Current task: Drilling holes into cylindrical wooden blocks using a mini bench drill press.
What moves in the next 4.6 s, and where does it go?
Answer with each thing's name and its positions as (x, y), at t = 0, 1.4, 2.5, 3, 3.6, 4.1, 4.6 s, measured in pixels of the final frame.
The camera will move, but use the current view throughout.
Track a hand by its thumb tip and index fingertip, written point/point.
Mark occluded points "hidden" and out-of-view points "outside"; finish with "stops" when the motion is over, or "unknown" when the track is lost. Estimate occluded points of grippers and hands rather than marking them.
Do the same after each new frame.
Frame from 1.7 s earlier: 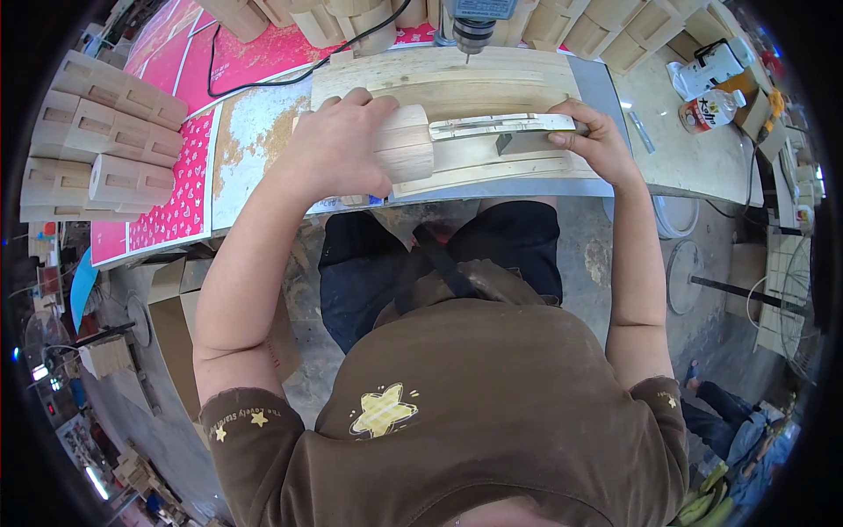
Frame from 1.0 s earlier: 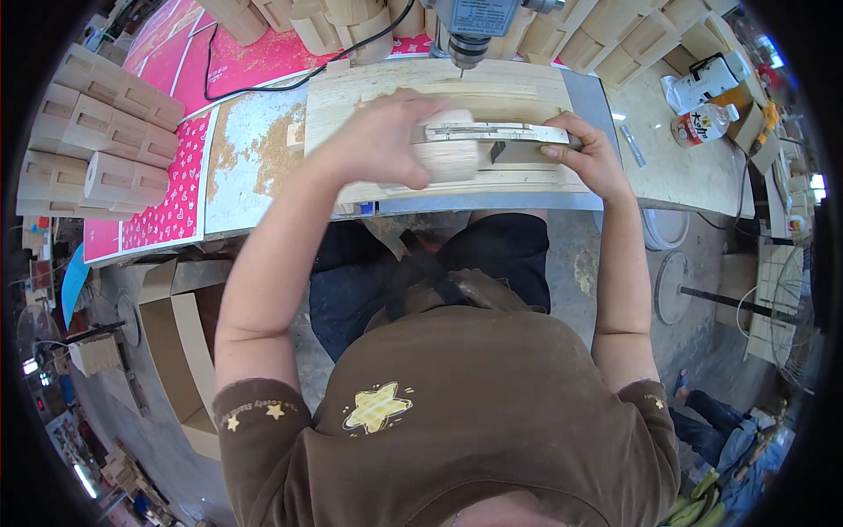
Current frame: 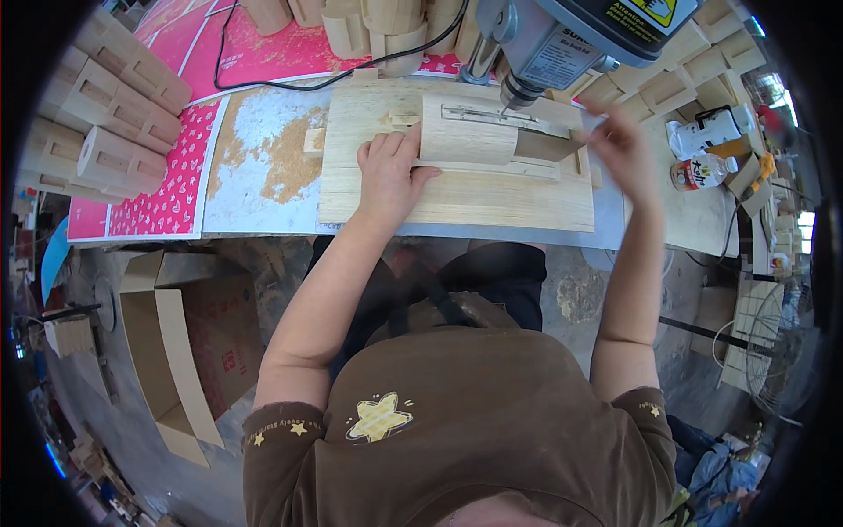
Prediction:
slotted wooden cylinder block: (469, 132) (501, 135) (512, 134) (498, 132) (409, 171) (501, 165) (475, 129)
wooden jig with metal guide bar: (537, 145) (564, 152) (574, 154) (558, 148) (531, 178) (557, 179) (531, 142)
left hand: (435, 172)/(422, 125) (458, 172)/(451, 125) (471, 173)/(466, 126) (465, 165)/(453, 136) (384, 145)/(372, 172) (483, 193)/(454, 162) (456, 172)/(426, 120)
right hand: (589, 120)/(595, 94) outside (687, 53)/(669, 52) (559, 141)/(565, 118) (552, 177)/(563, 161) (557, 181)/(565, 156) (538, 147)/(544, 115)

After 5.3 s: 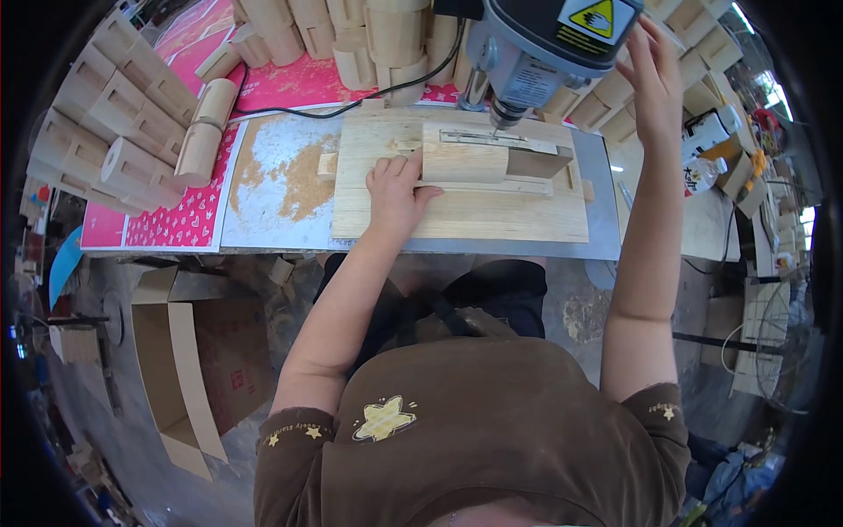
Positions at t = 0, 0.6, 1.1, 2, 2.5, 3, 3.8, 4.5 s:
slotted wooden cylinder block: (465, 154) (456, 155) (472, 157) (491, 148) (500, 164) (492, 150) (379, 186) (485, 178)
wooden jig with metal guide bar: (528, 162) (519, 161) (534, 167) (549, 158) (558, 176) (547, 160) (522, 203) (540, 189)
drill press feed lever: hidden (603, 88) (587, 119) (584, 110) hidden hidden hidden hidden
left hand: (438, 192)/(422, 151) (432, 193)/(417, 152) (442, 194)/(428, 152) (460, 185)/(449, 146) (469, 198)/(460, 167) (463, 182)/(452, 157) (348, 162)/(351, 185) (465, 224)/(442, 175)
right hand: (623, 40)/(631, 24) (627, 74)/(624, 80) (577, 148)/(571, 144) (580, 144)/(576, 142) (642, 63)/(636, 84) (558, 141)/(564, 124) (545, 205)/(553, 183) (546, 191)/(553, 167)

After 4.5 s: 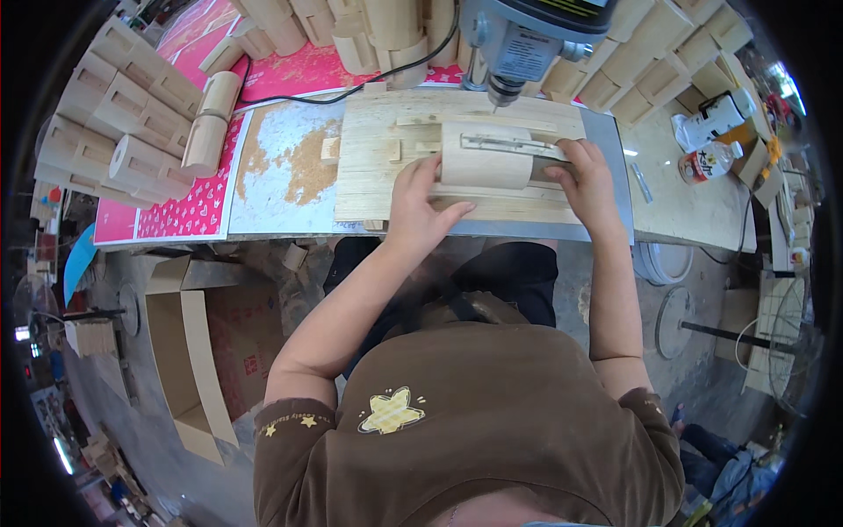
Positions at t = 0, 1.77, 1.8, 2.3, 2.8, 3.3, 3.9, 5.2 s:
slotted wooden cylinder block: (486, 157) (492, 138) (492, 138) (491, 138) (495, 137) (443, 147) (171, 152) (144, 157)
wooden jig with metal guide bar: (544, 167) (557, 146) (557, 145) (544, 143) (560, 146) (537, 170) (534, 242) (545, 184)
left hand: (467, 204)/(441, 156) (465, 174)/(454, 135) (467, 174)/(454, 135) (466, 174)/(453, 135) (474, 172)/(457, 136) (407, 180)/(394, 150) (151, 176)/(126, 171) (267, 325)/(249, 335)
right hand: (550, 169)/(557, 144) outside outside (568, 121)/(561, 115) outside (566, 180)/(568, 157) (572, 213)/(568, 202) (588, 187)/(587, 168)

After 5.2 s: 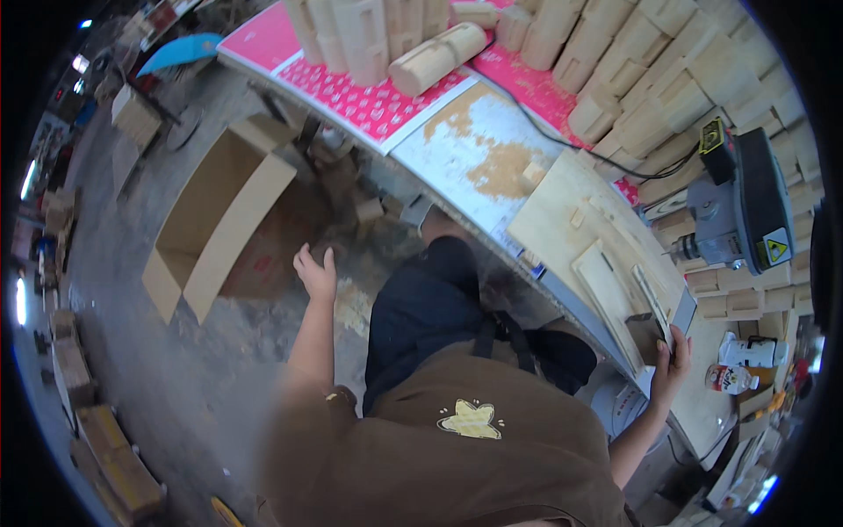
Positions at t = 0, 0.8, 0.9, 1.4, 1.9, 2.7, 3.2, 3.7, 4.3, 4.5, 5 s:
wooden jig with metal guide bar: (637, 320) (643, 312) (646, 311) (616, 319) (622, 325) hidden hidden hidden hidden hidden hidden
slotted wooden cylinder block: (370, 209) (370, 209) (370, 209) (370, 209) (370, 209) (370, 209) (370, 209) (375, 212) (388, 227) (387, 243) (344, 292)
left hand: (327, 249)/(302, 242) (337, 270)/(321, 268) (345, 250)/(333, 246) (581, 125)/(571, 85) (591, 136)/(575, 91) (343, 268)/(332, 268) (363, 230)/(358, 237) (378, 217)/(369, 215) (392, 234)/(386, 246) (391, 245)/(386, 257) (368, 290)/(357, 291)
right hand: (661, 343)/(670, 330) (653, 329)/(671, 314) (654, 331)/(671, 316) (644, 337)/(658, 323) (643, 341)/(660, 322) (435, 165)/(454, 160) (457, 158)/(465, 167) (450, 156)/(454, 151) (486, 157)/(495, 155) (500, 156)/(509, 155) (452, 156)/(458, 165)

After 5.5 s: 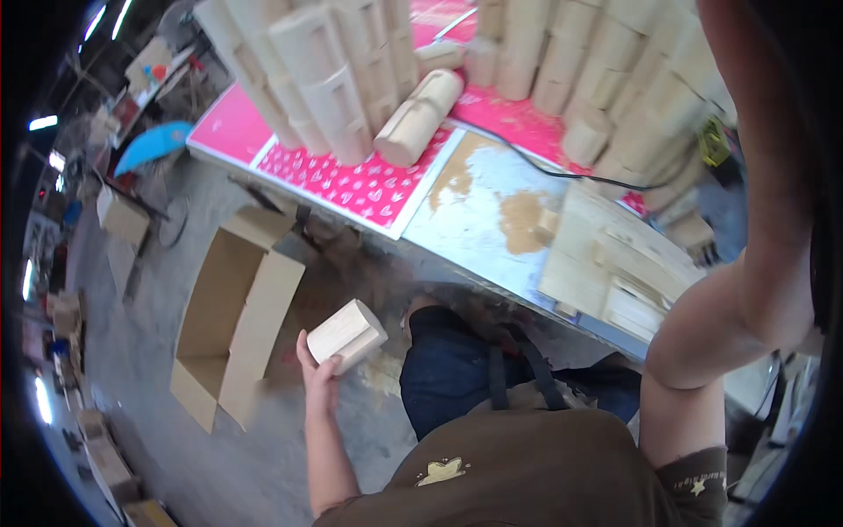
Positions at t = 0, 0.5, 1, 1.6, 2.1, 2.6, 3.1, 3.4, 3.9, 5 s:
wooden jig with metal guide bar: (635, 306) (635, 306) (645, 305) (625, 327) (633, 298) (651, 299) (649, 289) (645, 291) (637, 295) (658, 298)
slotted wooden cylinder block: (346, 337) (564, 309) (620, 286) (624, 297) (630, 282) (657, 289) (650, 268) (648, 270) (645, 270) (663, 280)
left hand: (339, 353)/(322, 327) (522, 288)/(519, 270) (609, 256)/(587, 256) (607, 268)/(580, 275) (616, 243)/(591, 264) (620, 313)/(621, 268) (606, 289)/(613, 257) (606, 289)/(614, 256) (601, 289)/(611, 256) (621, 296)/(628, 264)

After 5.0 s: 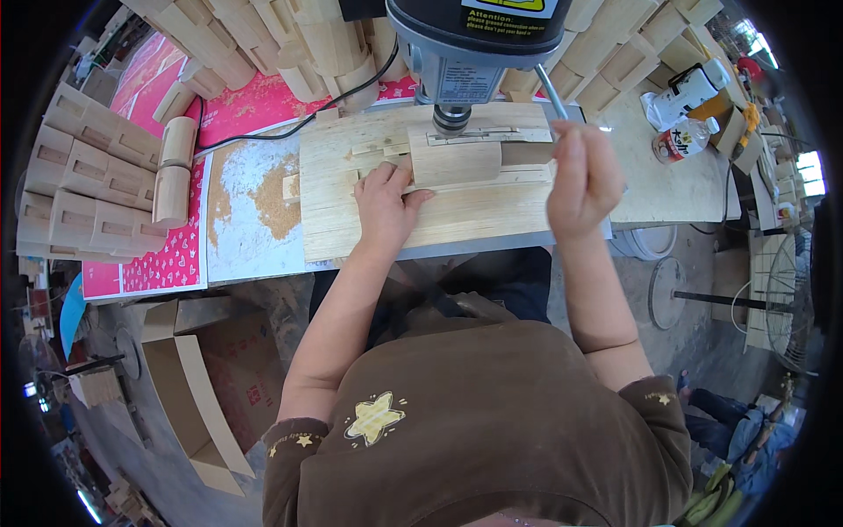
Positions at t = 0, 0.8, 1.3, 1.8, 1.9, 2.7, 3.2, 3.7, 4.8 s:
wooden jig with metal guide bar: (522, 153) (518, 150) (503, 167) (484, 187) (485, 188) (489, 156) (497, 156) (494, 158) (513, 155)
slotted wooden cylinder block: (456, 154) (450, 151) (340, 185) (371, 205) (393, 196) (428, 155) (426, 157) (424, 160) (459, 158)
left hand: (428, 196)/(413, 160) (437, 185)/(421, 159) (320, 220)/(304, 206) (339, 195)/(340, 214) (363, 187)/(362, 206) (409, 201)/(384, 162) (407, 200)/(385, 164) (405, 202)/(385, 168) (431, 196)/(413, 163)
right hand: (559, 131)/(554, 132) outside (521, 162)/(526, 145) (506, 180)/(512, 161) (507, 181)/(511, 161) (494, 151)/(495, 119) outside (522, 141)/(518, 135) (525, 140)/(520, 136)

